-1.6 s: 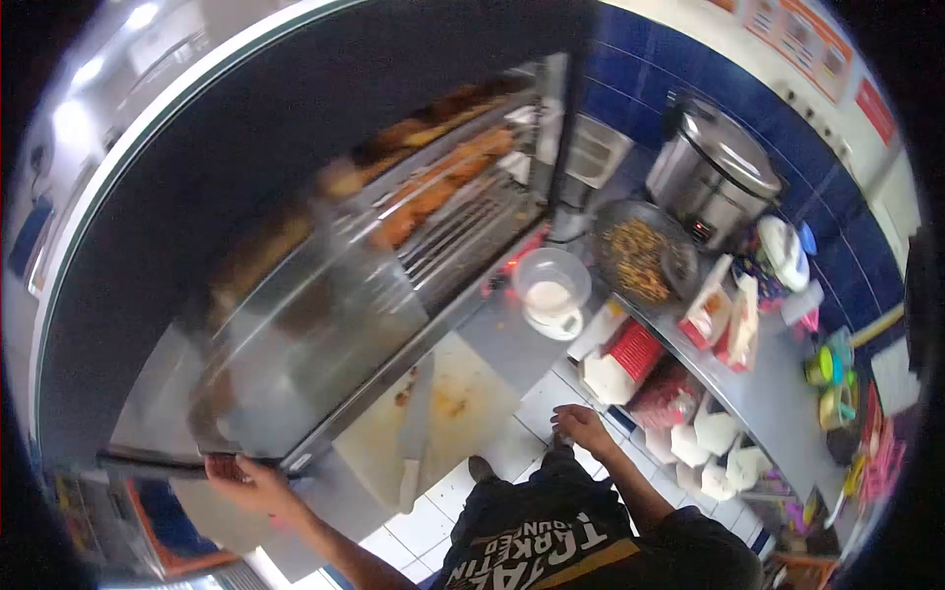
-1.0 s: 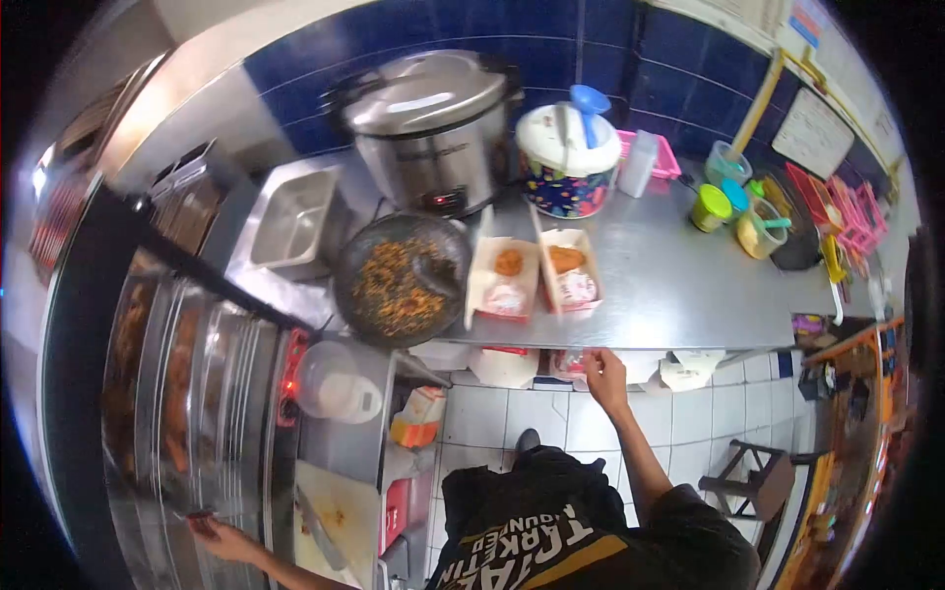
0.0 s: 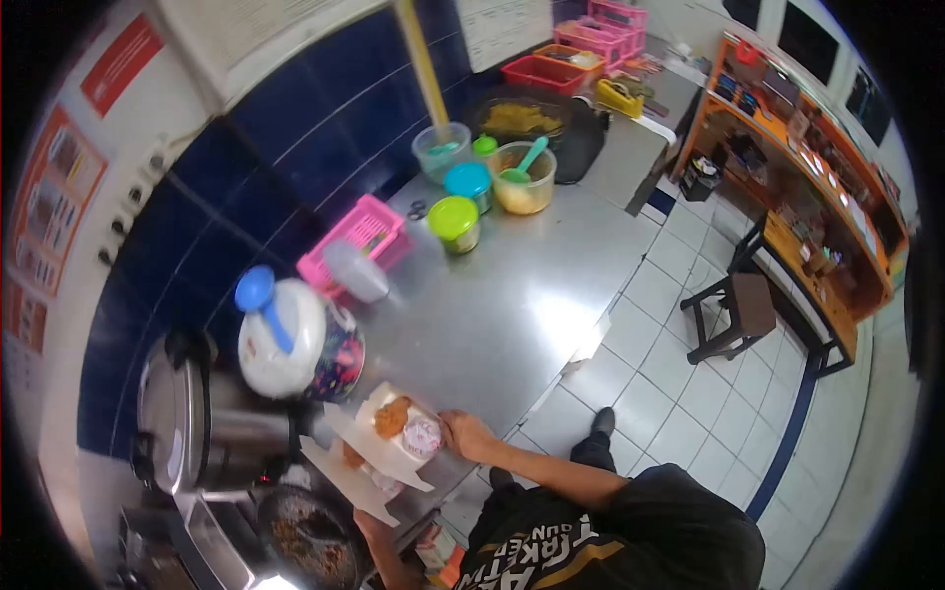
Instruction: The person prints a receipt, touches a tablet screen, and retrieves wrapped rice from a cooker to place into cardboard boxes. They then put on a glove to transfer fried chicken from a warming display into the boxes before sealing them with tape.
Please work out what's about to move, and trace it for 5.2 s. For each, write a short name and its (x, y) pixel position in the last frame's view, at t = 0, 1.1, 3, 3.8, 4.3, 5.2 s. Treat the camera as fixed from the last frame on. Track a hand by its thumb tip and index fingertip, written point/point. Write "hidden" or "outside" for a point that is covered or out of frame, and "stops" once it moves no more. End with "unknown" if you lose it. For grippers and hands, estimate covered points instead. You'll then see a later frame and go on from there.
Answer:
cardboard meal box with round chicken piece: (362, 471) (629, 149) (644, 125) (644, 125) hidden hidden
cardboard meal box with large chicken piece: (402, 428) (634, 151) (642, 135) (642, 135) (642, 135) hidden
left hand: (372, 494)/(375, 486) (626, 170)/(615, 170) unknown
right hand: (444, 423)/(443, 420) (661, 149)/(654, 151) unknown

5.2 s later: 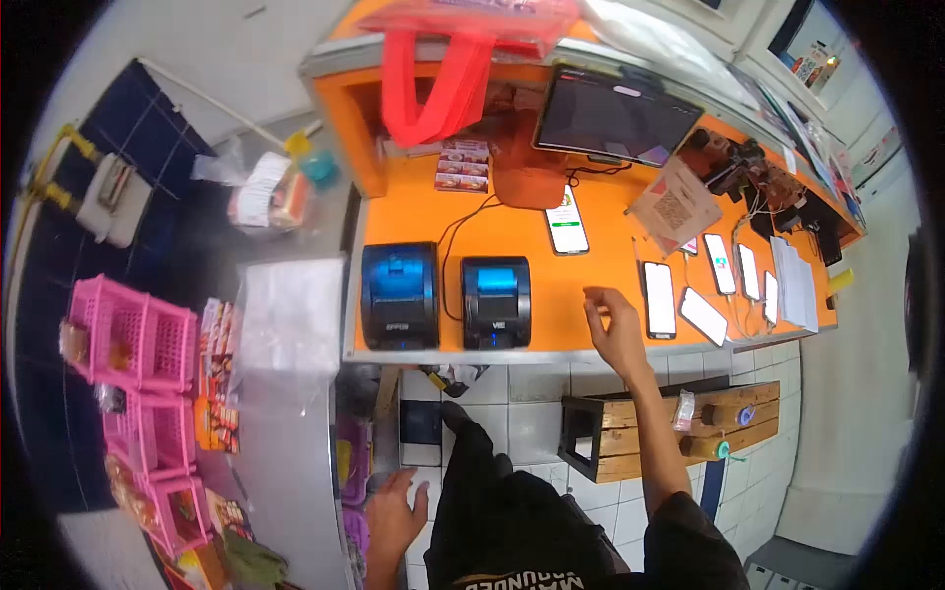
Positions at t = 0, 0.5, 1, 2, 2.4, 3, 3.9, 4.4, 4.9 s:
orange cap: (529, 167) (523, 172) (491, 183) (502, 169) (525, 177) (550, 170) stops
left hand: (421, 485)/(412, 472) (425, 279)/(432, 259) (367, 275)/(358, 274) (490, 173)/(485, 158) (450, 180)/(429, 177) (491, 185)/(439, 166) (474, 177)/(451, 175) (477, 179)/(448, 169) (476, 183)/(442, 174)
right hand: (590, 304)/(591, 292) (521, 155)/(538, 150) (521, 147)/(521, 144) (492, 132)/(491, 122) (546, 139)/(546, 128) (509, 124)/(511, 106) (505, 105)/(500, 97) (500, 99)/(504, 96) (501, 87)/(503, 84)

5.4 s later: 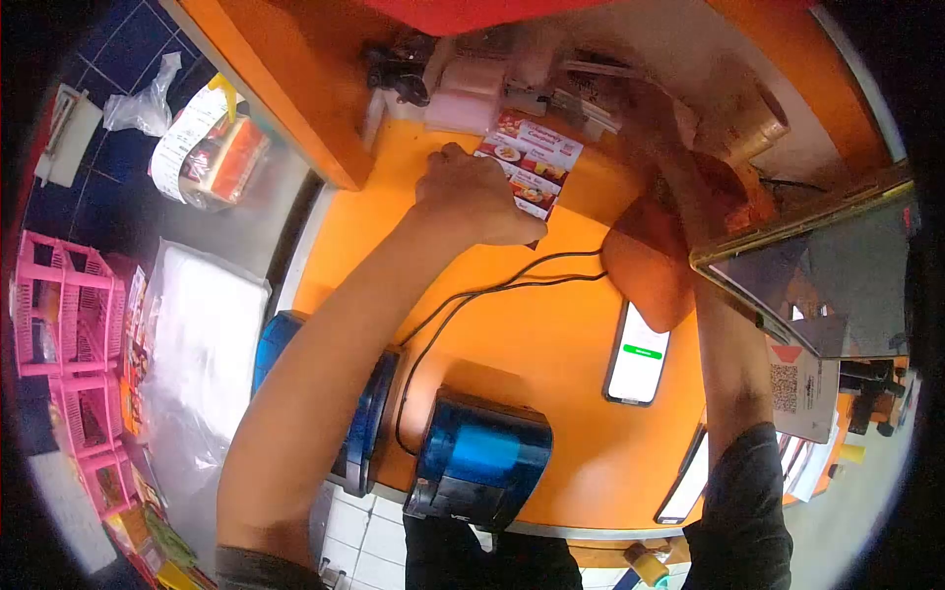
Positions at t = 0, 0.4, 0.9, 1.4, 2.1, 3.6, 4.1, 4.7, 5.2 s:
right hand: (597, 98)/(598, 81) (606, 95)/(617, 81) (612, 68)/(627, 70) (616, 53)/(620, 46) (618, 70)/(632, 68) (619, 68)/(619, 66) stops

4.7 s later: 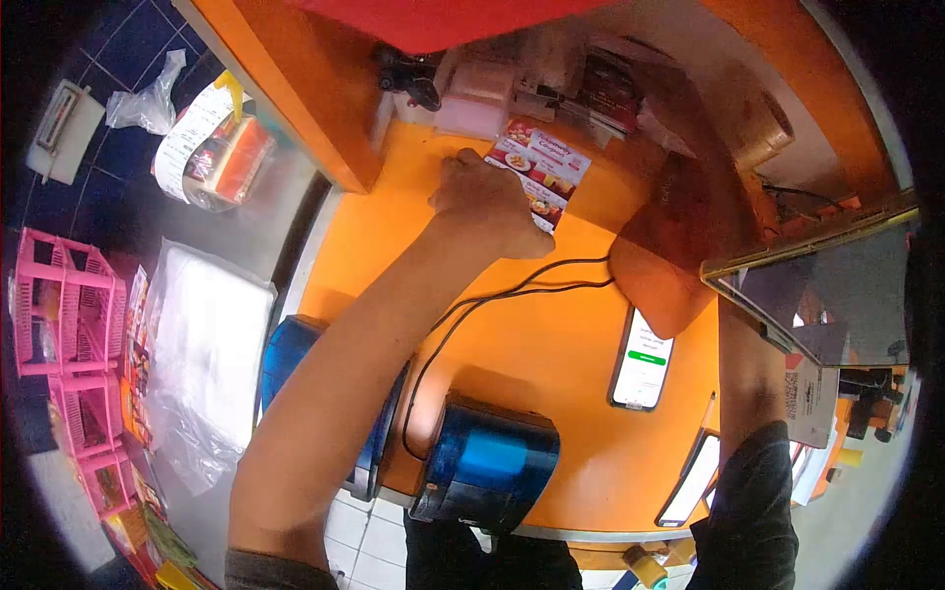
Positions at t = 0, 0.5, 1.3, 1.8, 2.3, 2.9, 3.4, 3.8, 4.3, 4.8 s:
printed food coupon sheet: (540, 177) (540, 177) (539, 177) (535, 171) (533, 183) (513, 206) (486, 238) (486, 238) hidden hidden
left hand: (537, 236)/(484, 184) (536, 238)/(484, 185) (546, 229)/(518, 194) (545, 187)/(500, 179) (567, 216)/(527, 198) (513, 291)/(492, 222) unknown
right hand: (628, 70)/(621, 68) (631, 71)/(624, 73) (613, 93)/(611, 97) (605, 151)/(603, 153) (595, 187)/(580, 182) (571, 282)/(567, 245) outside outside outside outside

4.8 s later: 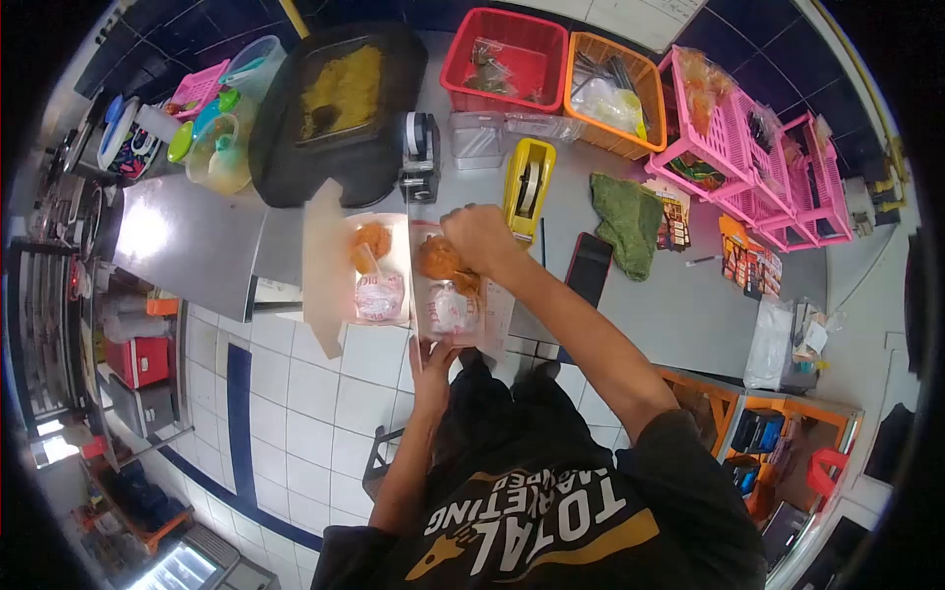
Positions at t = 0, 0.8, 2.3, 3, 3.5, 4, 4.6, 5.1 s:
cardboard meal box with large chicken piece: (449, 283) (686, 321) stops
blue pen: (543, 240) (543, 240) (530, 317) (526, 320) (526, 322) (523, 334) stops
left hand: (444, 338)/(436, 327) (661, 315)/(654, 311) unknown
right hand: (462, 236)/(461, 236) (715, 348)/(717, 343) (507, 309)/(515, 306) (506, 314)/(513, 312) (506, 316)/(514, 314) (502, 329)/(509, 327) stops

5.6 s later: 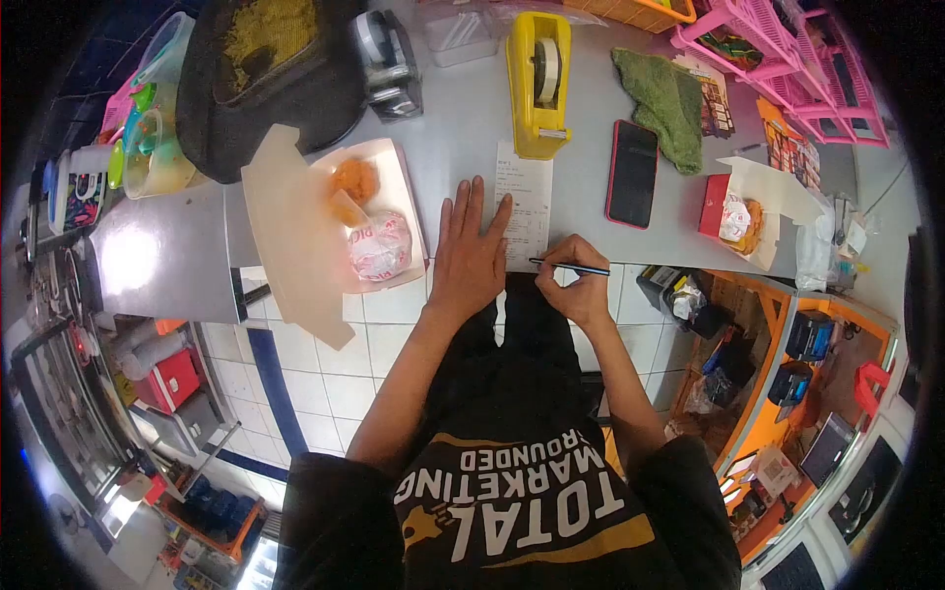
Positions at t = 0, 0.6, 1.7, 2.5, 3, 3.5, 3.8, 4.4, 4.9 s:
cardboard meal box with large chicken piece: (743, 217) (743, 217) (743, 217) (759, 220) (750, 226) (740, 226) (725, 224) (711, 214) (724, 218)
blue pen: (570, 265) (596, 123) (599, 125) (599, 125) (599, 125) (599, 125) (599, 125) hidden hidden
right hand: (547, 265)/(555, 262) (592, 139)/(609, 136) (814, 264)/(820, 258) (816, 199)/(806, 194) (809, 240)/(807, 230) (791, 237)/(777, 226) (776, 235)/(763, 227) (782, 233)/(772, 231) (763, 263)/(759, 256)

